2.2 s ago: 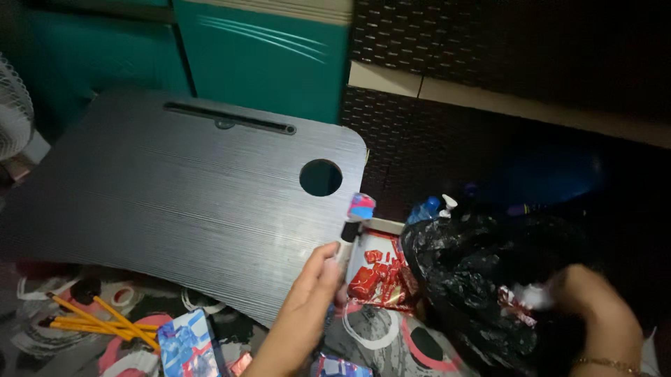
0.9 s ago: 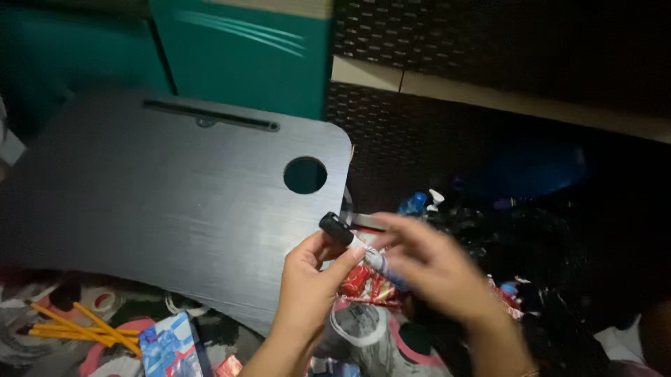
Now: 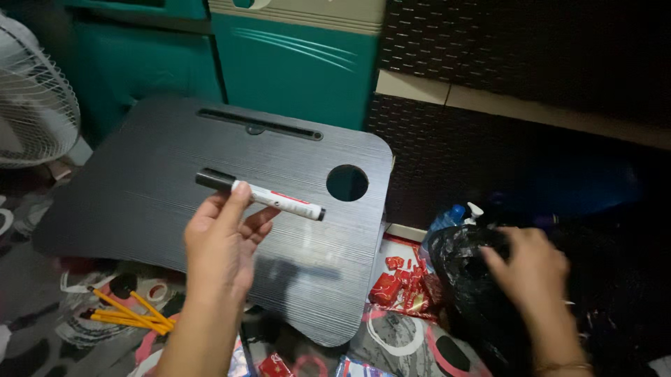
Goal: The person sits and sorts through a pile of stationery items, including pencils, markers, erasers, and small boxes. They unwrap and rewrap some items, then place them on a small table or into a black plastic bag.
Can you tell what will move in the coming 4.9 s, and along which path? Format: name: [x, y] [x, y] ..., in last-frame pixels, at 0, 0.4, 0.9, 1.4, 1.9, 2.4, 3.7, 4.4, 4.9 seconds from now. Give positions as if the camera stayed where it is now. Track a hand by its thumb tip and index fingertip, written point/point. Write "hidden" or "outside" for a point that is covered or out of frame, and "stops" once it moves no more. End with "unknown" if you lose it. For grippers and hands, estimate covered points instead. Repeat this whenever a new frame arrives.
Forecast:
white marker with black cap: [260, 195] [133, 250] [148, 288] stops
white and green eraser: [275, 367] [275, 367] [275, 367] [325, 335] [393, 257] [405, 262] [394, 260] [402, 259] [405, 270]
red wrapping paper with gold pattern: [275, 367] [275, 367] [275, 367] [325, 335] [393, 257] [405, 262] [394, 260] [405, 259] [413, 271]
left hand: [240, 186]/[241, 191] [112, 238]/[110, 248] [209, 314]/[191, 307] [319, 356]/[320, 321] [382, 284]/[372, 247] [373, 287]/[385, 246] [380, 283]/[373, 249] [381, 275]/[371, 253] [372, 272]/[378, 253]
right hand: [486, 255]/[508, 234] [411, 280]/[418, 269] [405, 291]/[413, 283] [415, 270]/[417, 262] [395, 280]/[399, 236] [415, 284]/[414, 265] [449, 246]/[447, 233] [413, 271]/[419, 271] [437, 260]/[430, 235]

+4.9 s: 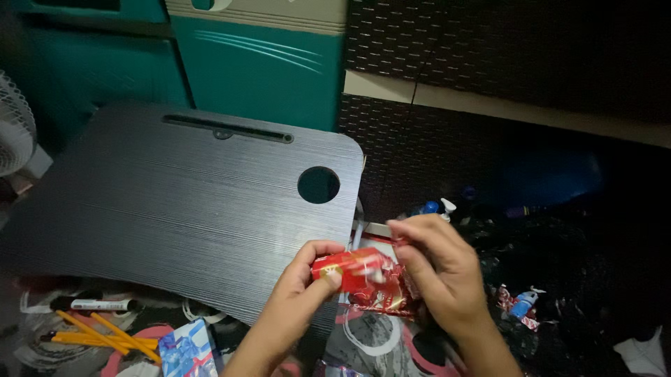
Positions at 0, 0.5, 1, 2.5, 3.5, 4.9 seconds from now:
white and green eraser: [344, 270] [331, 267] [334, 267] [357, 274] [184, 276] [61, 359]
red wrapping paper with gold pattern: [352, 270] [334, 275] [340, 274] [366, 276] [543, 292] hidden
left hand: [336, 271]/[344, 251] [318, 249]/[319, 237] [315, 251]/[324, 239] [367, 291]/[356, 264] [178, 293]/[164, 272] outside/[345, 358]
right hand: [396, 255]/[389, 230] [351, 306]/[343, 263] [362, 264]/[359, 269] [382, 251]/[370, 265] [548, 266]/[568, 261] [506, 269]/[516, 262]

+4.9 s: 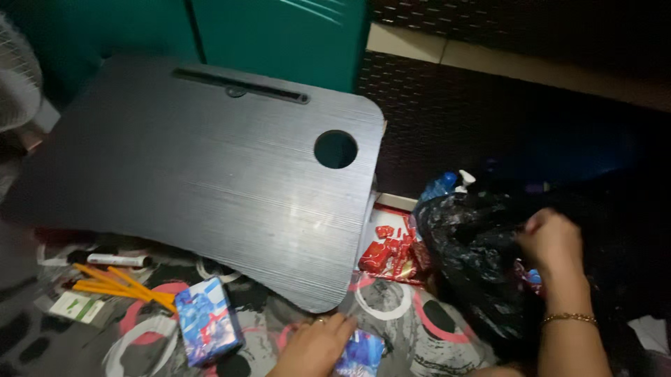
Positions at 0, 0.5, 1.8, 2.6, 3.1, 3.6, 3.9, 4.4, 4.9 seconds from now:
red crayon box: [356, 354] [322, 255] [273, 245] [258, 217] [313, 215] [331, 237] [311, 237] [324, 238] [359, 266]
blue patterned wrapping paper: [356, 354] [322, 255] [269, 248] [255, 218] [312, 215] [331, 237] [311, 237] [324, 238] [362, 260]
left hand: [340, 349]/[353, 321] [332, 293]/[292, 238] [227, 201]/[250, 215] [222, 213]/[270, 208] [312, 202]/[307, 195] [323, 230]/[327, 208] [289, 209]/[313, 208] [301, 191]/[318, 194] [340, 210]/[363, 219]
right hand: [519, 239]/[531, 232] [503, 221]/[514, 192] [310, 204]/[314, 206] [312, 263]/[299, 232] [358, 245]/[348, 227] [443, 182]/[431, 184] [369, 234]/[362, 218] [344, 268]/[344, 253] [395, 222]/[398, 215]

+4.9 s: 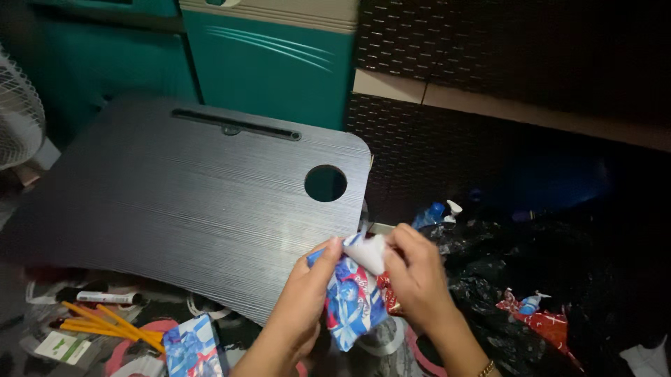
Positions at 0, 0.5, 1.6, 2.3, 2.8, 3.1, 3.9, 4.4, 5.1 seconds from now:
red crayon box: [349, 293] [369, 297] [347, 254] [350, 276] [367, 281] [336, 273] [223, 282] [37, 303] [47, 354]
blue patterned wrapping paper: [351, 288] [369, 292] [359, 267] [371, 254] [412, 252] [473, 222] [540, 294] stops
thick blue gift-wrapped box: [194, 349] [194, 349] [194, 349] [194, 349] [194, 349] [194, 349] [194, 349] [194, 349] [193, 313]
left hand: [332, 240]/[354, 249] [364, 259]/[370, 274] [347, 243]/[345, 246] [343, 246]/[356, 249] [357, 269]/[369, 258] [326, 259]/[337, 250] [220, 245]/[245, 233] [93, 300]/[5, 291] [222, 320]/[165, 284]
right hand: [383, 251]/[387, 245] [392, 238]/[394, 223] [363, 279]/[363, 255] [368, 259]/[382, 266] [430, 221]/[421, 217] [493, 207]/[493, 205] [434, 257]/[448, 239] [397, 301]/[404, 284] outside

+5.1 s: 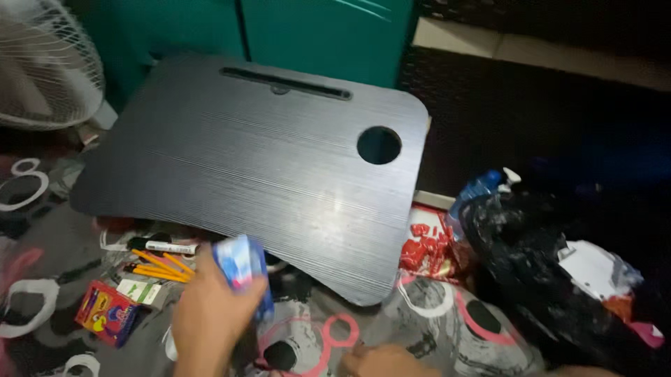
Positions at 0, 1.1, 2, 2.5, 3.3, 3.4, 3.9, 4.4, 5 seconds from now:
thick blue gift-wrapped box: [243, 272] [335, 181] stops
green correction tape dispenser: hidden [402, 248] [405, 206] [421, 199] [423, 230] [424, 231] [429, 233] [455, 239] [442, 230]
red and gold lettered wrapping paper: hidden [402, 248] [405, 206] [421, 199] [423, 230] [424, 231] [429, 233] [465, 236] [446, 227]
left hand: [267, 282]/[213, 244] [392, 238]/[394, 228] [403, 211]/[408, 198] [423, 224]/[415, 193] [431, 247]/[423, 202] [432, 248]/[426, 203] [430, 242]/[428, 228] [460, 251]/[456, 246] [437, 234]/[431, 210]
right hand: outside/[376, 369] [409, 262]/[403, 248] [431, 238]/[431, 213] [432, 240]/[433, 210] [444, 237]/[442, 219] [446, 235]/[447, 222] [442, 242]/[446, 228] [480, 215]/[482, 217] [470, 231]/[471, 211]

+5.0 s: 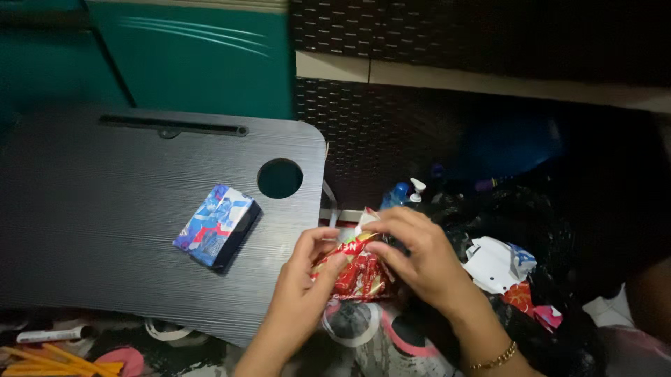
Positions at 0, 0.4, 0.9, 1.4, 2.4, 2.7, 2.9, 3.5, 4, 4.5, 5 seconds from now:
green correction tape dispenser: [346, 251] [332, 240] [379, 232] [308, 207] [350, 243] [318, 219] [307, 222] [339, 248] [281, 226] [273, 250] [98, 308]
red and gold lettered wrapping paper: [349, 247] [334, 246] [379, 237] [302, 215] [353, 255] [328, 222] [314, 228] [344, 274] [462, 177] [484, 253] [484, 253]
left hand: [342, 256]/[336, 231] [349, 244]/[324, 206] [390, 246]/[373, 201] [327, 221]/[312, 190] [347, 230]/[347, 226] [297, 198]/[299, 196] [287, 200]/[289, 200] [335, 231]/[330, 232] [247, 208]/[257, 203] [239, 221]/[258, 201] [69, 302]/[64, 294]
right hand: [370, 248]/[368, 228] [360, 240]/[370, 247] [403, 218]/[416, 226] [528, 203]/[533, 215] [367, 250]/[374, 242] [373, 251]/[387, 248] [370, 245]/[383, 233] [345, 268]/[360, 262] [455, 216]/[472, 215] [392, 284]/[404, 266] outside

